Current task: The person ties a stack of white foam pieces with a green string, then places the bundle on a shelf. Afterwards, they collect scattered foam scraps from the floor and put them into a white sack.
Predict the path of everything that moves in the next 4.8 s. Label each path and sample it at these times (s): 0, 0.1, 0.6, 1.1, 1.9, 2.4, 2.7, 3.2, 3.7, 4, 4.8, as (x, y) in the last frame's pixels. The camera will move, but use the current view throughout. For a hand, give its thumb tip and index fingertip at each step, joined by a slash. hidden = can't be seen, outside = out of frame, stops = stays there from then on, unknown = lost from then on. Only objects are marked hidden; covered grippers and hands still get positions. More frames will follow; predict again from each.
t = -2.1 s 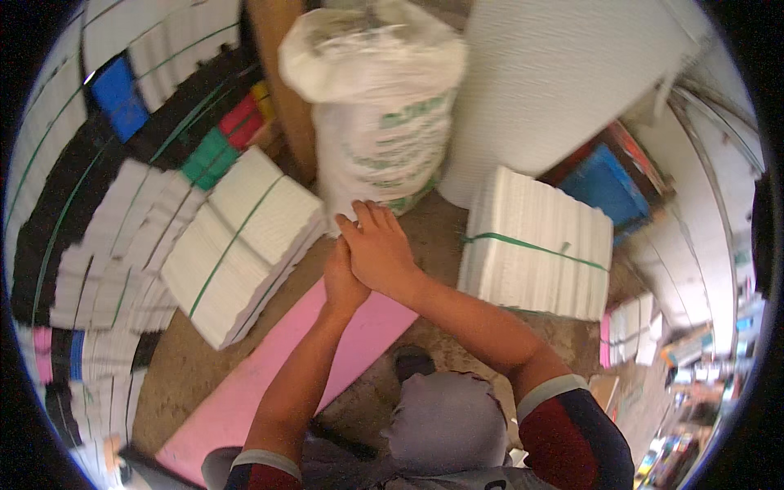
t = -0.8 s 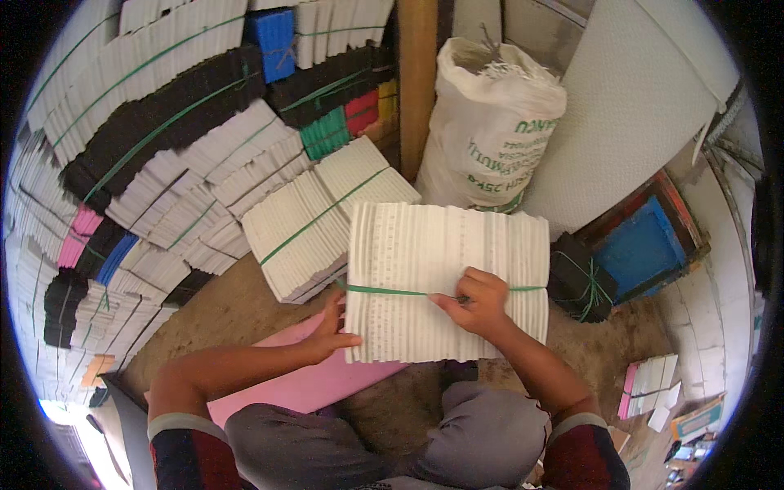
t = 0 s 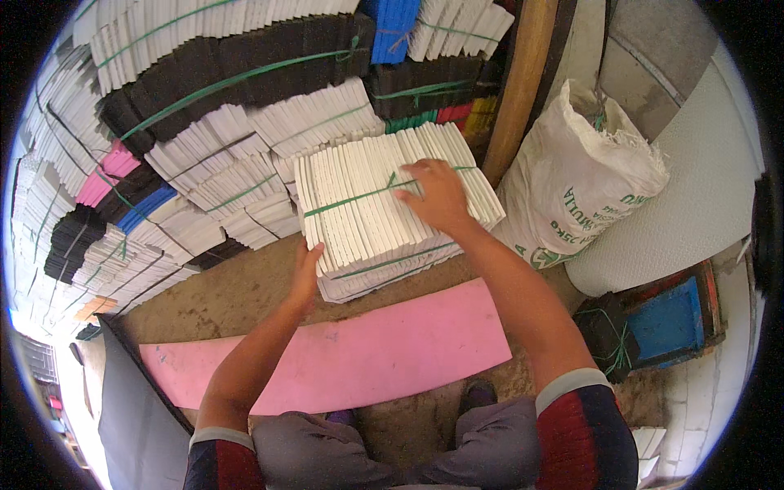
white foam bundle tied with green string: (392, 194) (383, 194) (394, 197) (383, 207) (378, 199) (378, 199) (378, 199) (378, 199) (367, 206) (321, 224) (332, 222)
white foam bundle tied with green string: (386, 269) (386, 269) (386, 269) (386, 269) (386, 269) (386, 269) (386, 269) (386, 269) (386, 282) (342, 297) (349, 296)
left hand: (319, 247)/(315, 239) (315, 247)/(317, 240) (297, 243)/(314, 238) (303, 250)/(327, 252) (390, 239)/(384, 204) (510, 307)/(519, 283) (496, 324)/(498, 305) (332, 291)/(322, 274) unknown
right hand: (407, 190)/(417, 169) (445, 182)/(462, 163) (510, 173)/(503, 171) (482, 196)/(467, 205) (499, 241)/(501, 234) (613, 334)/(626, 332) (589, 325)/(605, 320) (476, 200)/(464, 202) (448, 179)/(431, 190) (410, 198)/(399, 204) (409, 202)/(396, 206)

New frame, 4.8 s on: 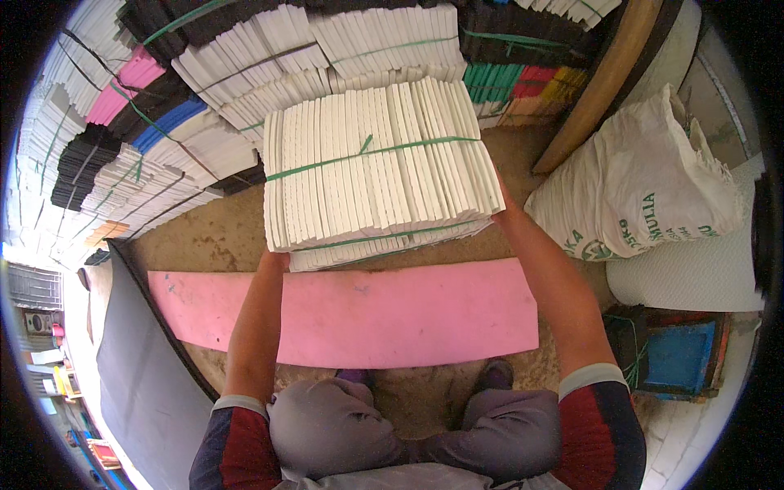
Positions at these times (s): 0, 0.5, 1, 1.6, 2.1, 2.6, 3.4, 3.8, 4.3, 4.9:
left hand: (273, 201)/(301, 201) (328, 322)/(314, 293) (383, 317)/(370, 303) (330, 477)/(346, 461) unknown
right hand: (473, 154)/(455, 155) (481, 242)/(482, 234) (433, 296)/(445, 294) outside/(381, 466) unknown

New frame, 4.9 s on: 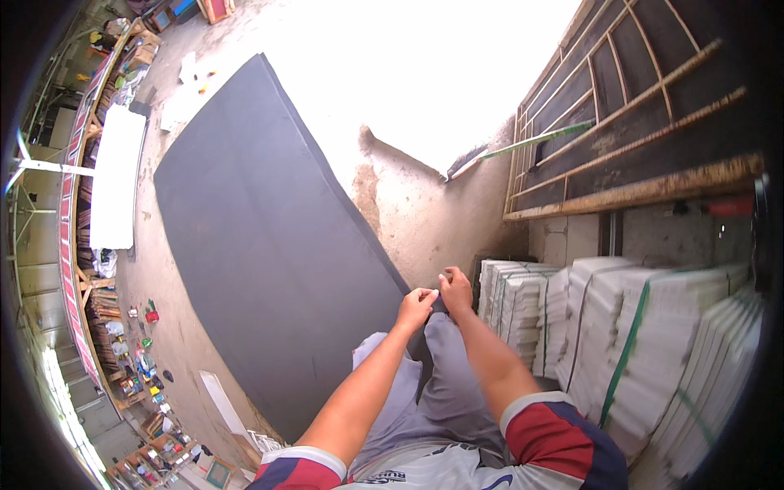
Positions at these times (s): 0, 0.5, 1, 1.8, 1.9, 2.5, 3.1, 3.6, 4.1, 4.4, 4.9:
white sack with black handwriting: (423, 129) (423, 129) (423, 129) (419, 102) (412, 106) (430, 98) (435, 103) (441, 107) (462, 102) (466, 81) (466, 62)
broom with green handle and pink head: (508, 147) (508, 147) (508, 147) (508, 147) (508, 147) (508, 147) (512, 155) (514, 153) (527, 124) (510, 104) (495, 84)
left hand: (435, 292)/(434, 295) (421, 217)/(421, 227) (417, 165)/(418, 173) (410, 146)/(401, 146) (407, 153)/(398, 153) (421, 120)/(423, 107) (380, 149)/(389, 130) (385, 158)/(392, 138) (404, 157)/(415, 135) (419, 137)/(425, 114) (459, 106)/(459, 103)
right hand: (441, 277)/(448, 271) (447, 213)/(460, 211) (445, 153)/(462, 157) (433, 137)/(443, 145) (434, 132)/(440, 139) (415, 132)/(421, 127) (545, 161)/(546, 166) (542, 157)/(544, 158) (515, 119)/(524, 124) (515, 103)/(523, 111) (505, 90)/(508, 90)

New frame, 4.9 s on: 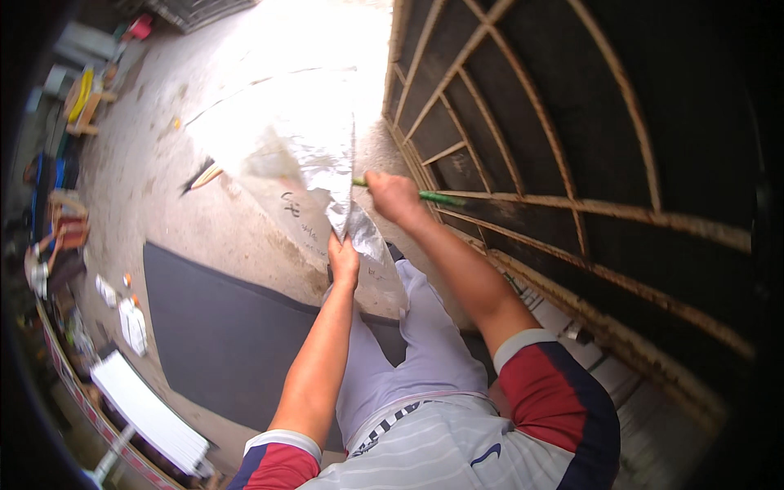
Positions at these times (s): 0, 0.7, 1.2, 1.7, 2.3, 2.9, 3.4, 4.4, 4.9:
white sack with black handwriting: (312, 171) (403, 161) (428, 180) (436, 195) (450, 194) (450, 184) (438, 201) (425, 474) (478, 488)
broom with green handle and pink head: (358, 183) (432, 238) (457, 244) (465, 264) (480, 244) (475, 238) (452, 264) (399, 460) (429, 465)
left hand: (346, 233)/(341, 222) (434, 227)/(432, 219) (475, 249)/(469, 238) (479, 263)/(474, 249) (499, 249)/(493, 238) (503, 239)/(500, 232) (470, 264)/(471, 258) (471, 461)/(454, 429) outside
right hand: (373, 190)/(375, 185) (441, 292)/(459, 272) (489, 361)/(502, 353) (495, 363)/(505, 366) (625, 294)/(636, 276) (602, 328)/(604, 331) (519, 331)/(541, 337) outside outside

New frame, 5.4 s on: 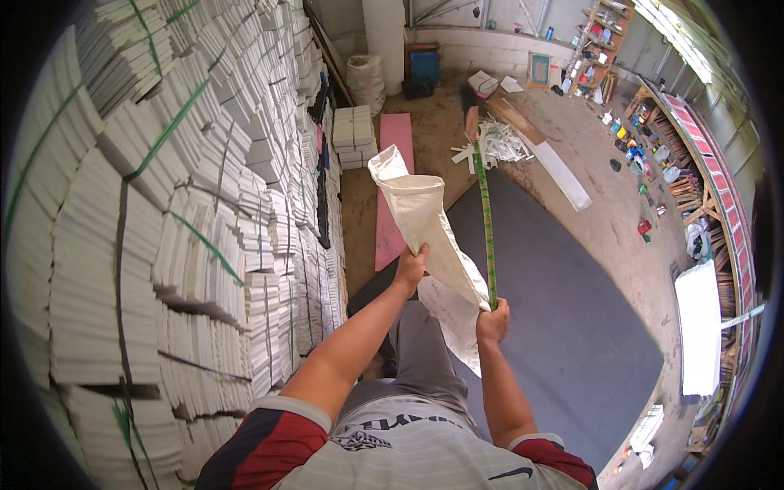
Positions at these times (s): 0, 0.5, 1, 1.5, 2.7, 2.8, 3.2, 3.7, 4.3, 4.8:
white sack with black handwriting: (431, 245) (432, 163) (443, 107) (458, 86) (472, 65) (467, 75) (462, 101) (455, 108) stops
broom with green handle and pink head: (485, 202) (475, 120) (465, 88) (468, 58) (526, 111) (529, 124) (527, 160) (513, 140) stops
left hand: (427, 243)/(428, 240) (425, 173)/(422, 161) (416, 103)/(421, 111) (424, 89)/(428, 95) (469, 84)/(468, 82) (466, 92)/(465, 90) (467, 118)/(466, 116) (465, 127)/(462, 124) (466, 128)/(463, 128) (470, 124)/(470, 123)
right hand: (488, 307)/(494, 301) (473, 231)/(478, 226) (475, 171)/(478, 167) (483, 129)/(484, 126) (503, 144)/(506, 148) (505, 155)/(508, 160) (505, 188)/(507, 192) (510, 154)/(519, 159) (490, 144)/(506, 147) (503, 147)/(513, 147)

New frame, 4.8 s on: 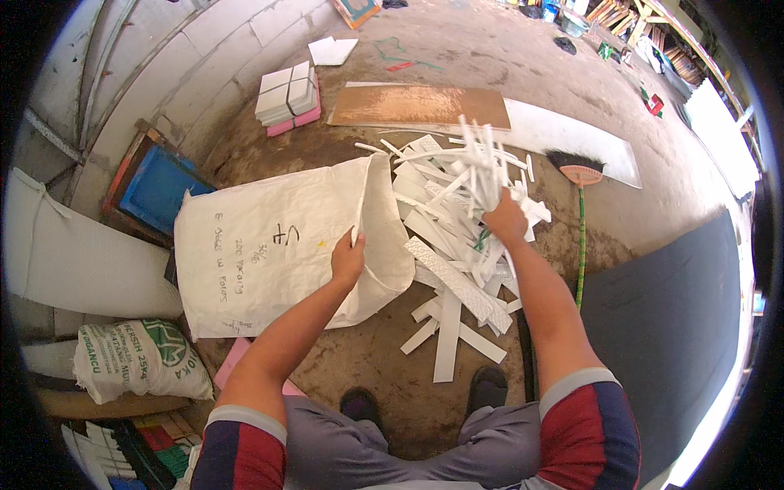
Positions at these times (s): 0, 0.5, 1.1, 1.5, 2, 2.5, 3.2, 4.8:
white sack with black handwriting: (284, 247) (294, 247) (260, 268) (278, 270) (287, 264) (287, 264) (295, 269) (263, 289)
handful of white foam scraps with green string: (486, 184) (453, 148) (355, 210) hidden hidden hidden hidden hidden
thin white foam strip: hidden hidden hidden hidden (319, 199) (310, 210) (393, 216) hidden
handful of white foam scraps: hidden hidden hidden (428, 187) (428, 187) (428, 187) (428, 187) (392, 227)
left hand: (363, 235)/(357, 225) (388, 222)/(384, 207) (349, 225)/(343, 203) (390, 257)/(394, 229) (353, 261)/(361, 248) (298, 246)/(288, 233) (378, 229)/(377, 215) (361, 244)/(349, 255)
right hand: (489, 214)/(504, 191) (431, 170)/(438, 156) (368, 258)/(375, 230) (366, 269)/(368, 254) (376, 267)/(375, 255) (410, 220)/(413, 220) (419, 196)/(408, 184) (359, 246)/(391, 234)

